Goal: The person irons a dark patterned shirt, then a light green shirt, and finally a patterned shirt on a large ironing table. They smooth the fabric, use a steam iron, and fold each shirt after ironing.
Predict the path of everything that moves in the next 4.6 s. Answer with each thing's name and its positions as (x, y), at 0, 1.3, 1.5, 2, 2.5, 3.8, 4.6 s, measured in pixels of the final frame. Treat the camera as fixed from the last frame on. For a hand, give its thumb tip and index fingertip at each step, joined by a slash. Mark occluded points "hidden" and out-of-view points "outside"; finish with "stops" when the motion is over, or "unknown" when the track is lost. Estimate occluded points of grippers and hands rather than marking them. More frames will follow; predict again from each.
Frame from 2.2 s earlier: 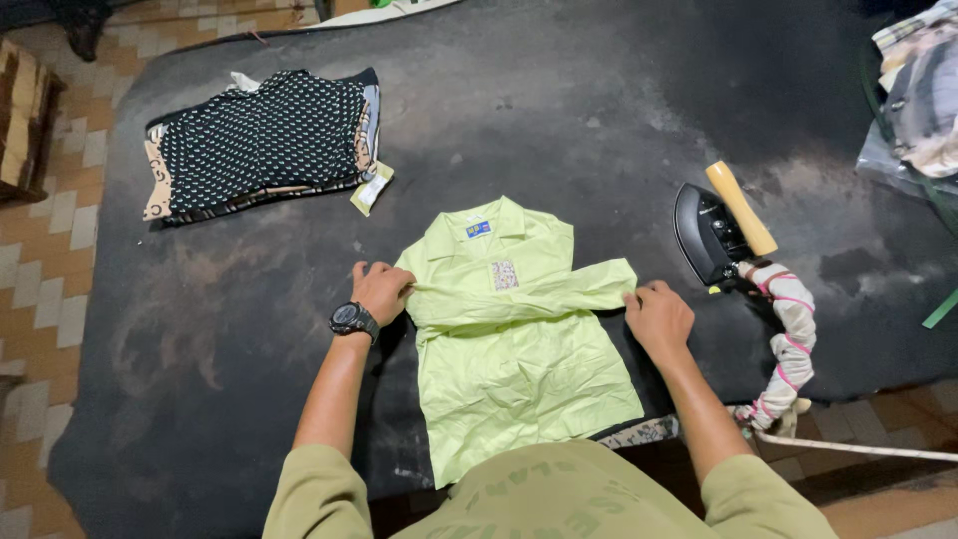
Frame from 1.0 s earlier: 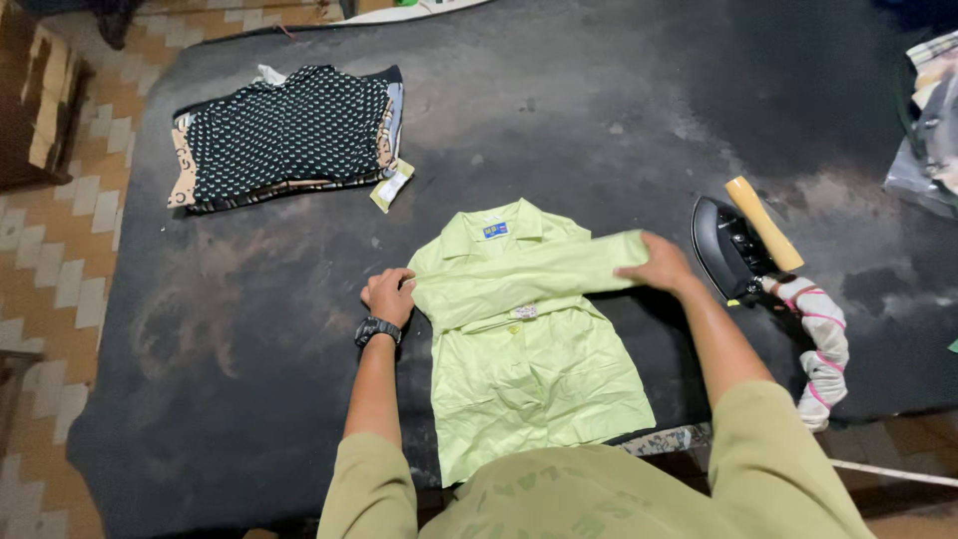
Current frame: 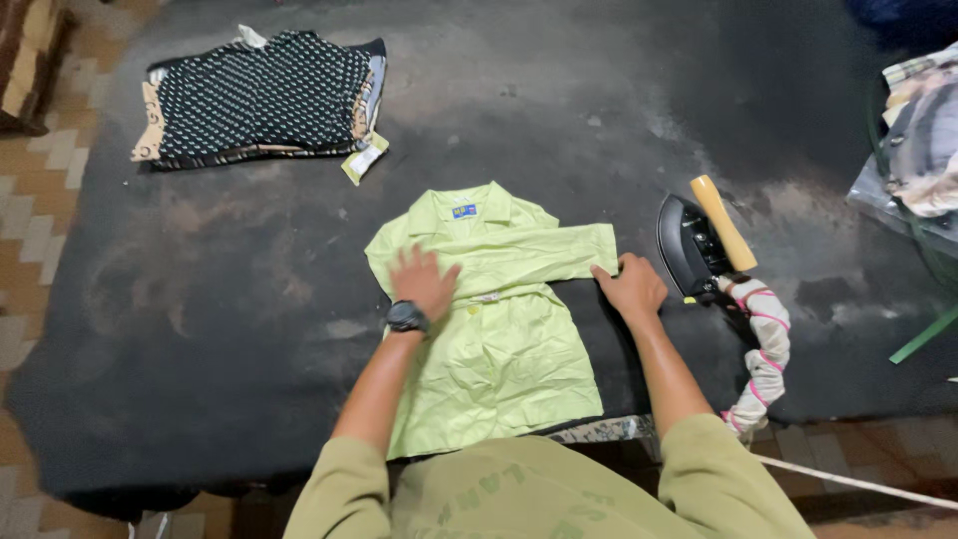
steam iron with wooden handle: (700, 240) (700, 240) (700, 240) (700, 240) (700, 240) (461, 269) (404, 236)
left hand: (464, 272)/(440, 256) (520, 232)/(502, 238) (524, 232)/(504, 242) (529, 229)/(513, 239) (492, 241)/(476, 226) (399, 330)/(388, 336) (395, 329)/(361, 311)
right hand: (588, 264)/(616, 258) (515, 296)/(511, 287) (517, 293)/(515, 289) (523, 289)/(526, 286) (625, 246)/(640, 242) (452, 269)/(461, 247) (416, 231)/(422, 211)

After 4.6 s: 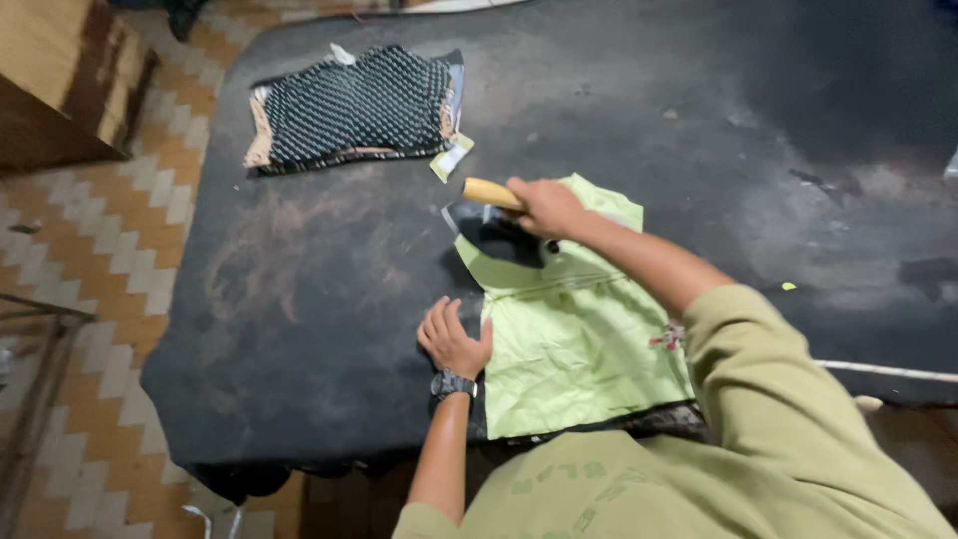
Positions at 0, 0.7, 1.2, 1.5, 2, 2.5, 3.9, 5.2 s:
light green shirt: (576, 314) (576, 314) (576, 314) (576, 314) (565, 241) (552, 241) (550, 255) (554, 263)
steam iron with wooden handle: (501, 225) (683, 210) (775, 219) (775, 219) (775, 219) (775, 219) (668, 247) (480, 236)
left hand: (488, 316)/(456, 299) (484, 320)/(461, 308) (478, 368)/(476, 343) (474, 381)/(499, 354) (491, 259)/(491, 254) (478, 265)/(474, 275) (582, 264)/(569, 239) (487, 309)/(477, 321)
right hand: (509, 221)/(514, 202) (679, 233)/(685, 193) (680, 324)/(660, 303) (676, 363)/(647, 338) (624, 228)/(622, 222) (631, 232)/(633, 242) (671, 238)/(675, 224) (479, 240)/(459, 211)

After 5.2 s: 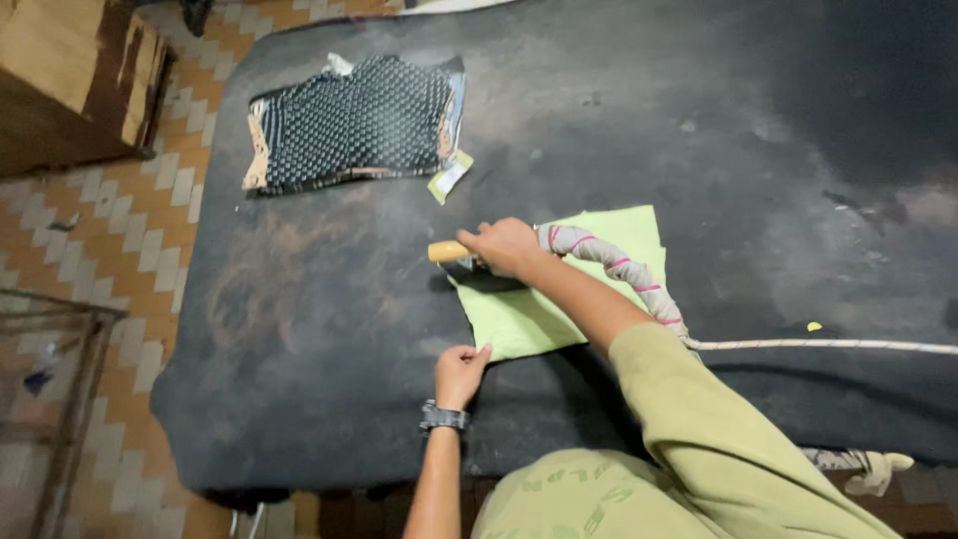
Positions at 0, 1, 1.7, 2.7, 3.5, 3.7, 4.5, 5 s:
light green shirt: (557, 292) (559, 295) (559, 295) (578, 282) (579, 260) (578, 263) stops
steam iron with wooden handle: (479, 264) (601, 244) (561, 335) (772, 243) (772, 243) (772, 243) (768, 238) (659, 218)
left hand: (487, 336)/(478, 346) (508, 340)/(490, 313) (488, 293)/(466, 267) (494, 306)/(488, 306) (538, 346)/(541, 315) (541, 337)/(528, 295) (514, 313)/(499, 290) (511, 343)/(502, 342)
right hand: (480, 264)/(458, 235) (590, 269)/(566, 197) (580, 344)/(550, 311) (501, 330)/(513, 290) (661, 288)/(671, 276) (673, 300)/(684, 299) (760, 238)/(783, 209) (654, 209)/(648, 159)

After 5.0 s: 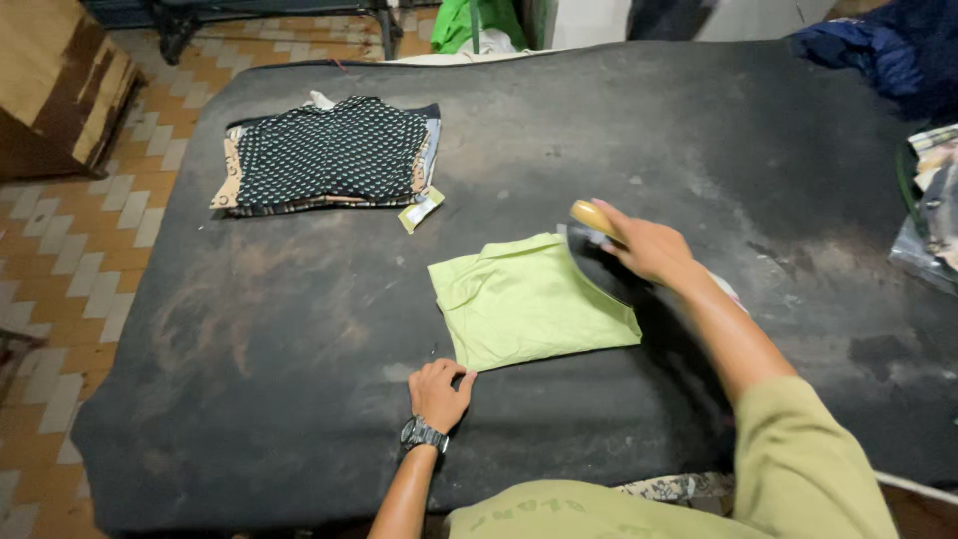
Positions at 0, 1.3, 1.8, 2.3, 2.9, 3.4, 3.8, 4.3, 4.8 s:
steam iron with wooden handle: (611, 258) (596, 303) (501, 311) (531, 318) (531, 319) (530, 319) (443, 290) (501, 362) (609, 272)
left hand: (473, 375)/(463, 374) (463, 367)/(458, 367) (465, 367)/(454, 362) (445, 295)/(440, 294) (446, 291)/(443, 292) (441, 301)/(437, 300) (467, 382)/(441, 365) (441, 358)/(409, 340) (491, 361)/(467, 321)
right hand: (607, 251)/(601, 207) (596, 289)/(600, 269) (491, 308)/(496, 286) (527, 313)/(532, 295) (529, 315)/(537, 300) (533, 313)/(539, 298) (440, 295)/(444, 268) (511, 369)/(507, 342) (605, 277)/(625, 251)

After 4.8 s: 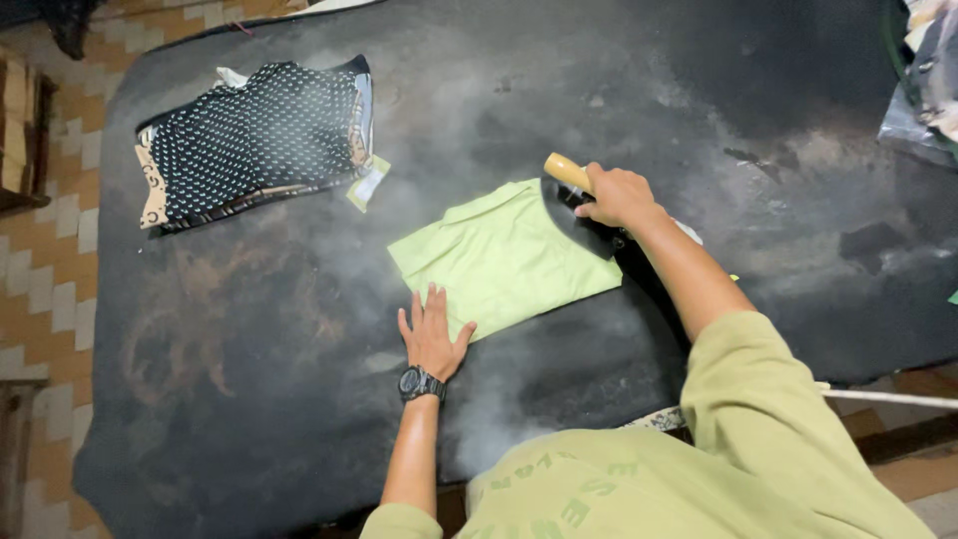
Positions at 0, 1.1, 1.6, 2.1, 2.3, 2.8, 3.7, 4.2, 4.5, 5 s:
light green shirt: (504, 259) (504, 259) (504, 259) (513, 257) (516, 254) (303, 152) (258, 137) (267, 133) stops
steam iron with wooden handle: (581, 207) (683, 209) (727, 192) stops
grey and cream patterned shirt: (940, 72) (940, 72) (940, 72) (940, 72) (940, 72) (940, 72) (940, 72) (940, 72) (940, 72) outside
left hand: (474, 324)/(441, 287) (436, 312)/(407, 304) (456, 276)/(440, 253) (468, 314)/(447, 312) (466, 309)/(464, 306) (222, 193)/(225, 174) (316, 177)/(289, 152) (558, 321)/(541, 293) (548, 323)/(524, 298) (534, 312)/(503, 290)
right hand: (577, 213)/(593, 180) (688, 208)/(695, 176) (535, 295)/(542, 261) (607, 263)/(637, 251) (604, 255)/(622, 259) (405, 136)/(404, 128) (398, 300)/(402, 288) (520, 376)/(524, 373) (657, 307)/(659, 306) outside

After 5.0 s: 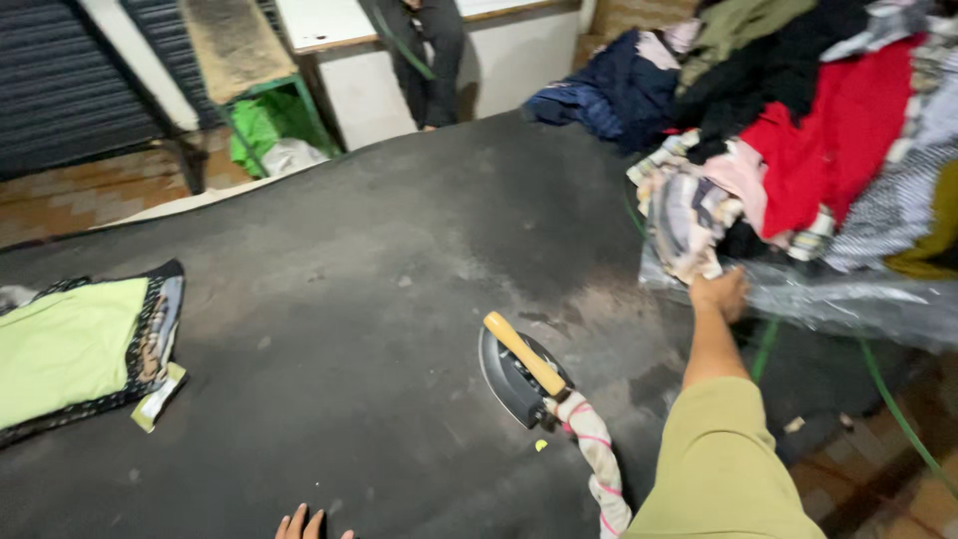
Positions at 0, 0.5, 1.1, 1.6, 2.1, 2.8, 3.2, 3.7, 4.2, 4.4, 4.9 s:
grey and cream patterned shirt: (689, 217) (681, 213) (667, 215) (564, 160) outside outside outside outside outside outside outside
left hand: (354, 523)/(316, 502) (347, 536)/(321, 513) (348, 536)/(322, 520) (320, 517)/(303, 503) outside outside outside outside outside outside outside
right hand: (686, 264)/(729, 260) (640, 210)/(642, 212) (680, 264)/(703, 275) (546, 192)/(544, 189) (383, 485)/(382, 486) outside outside/(404, 533) outside outside outside outside

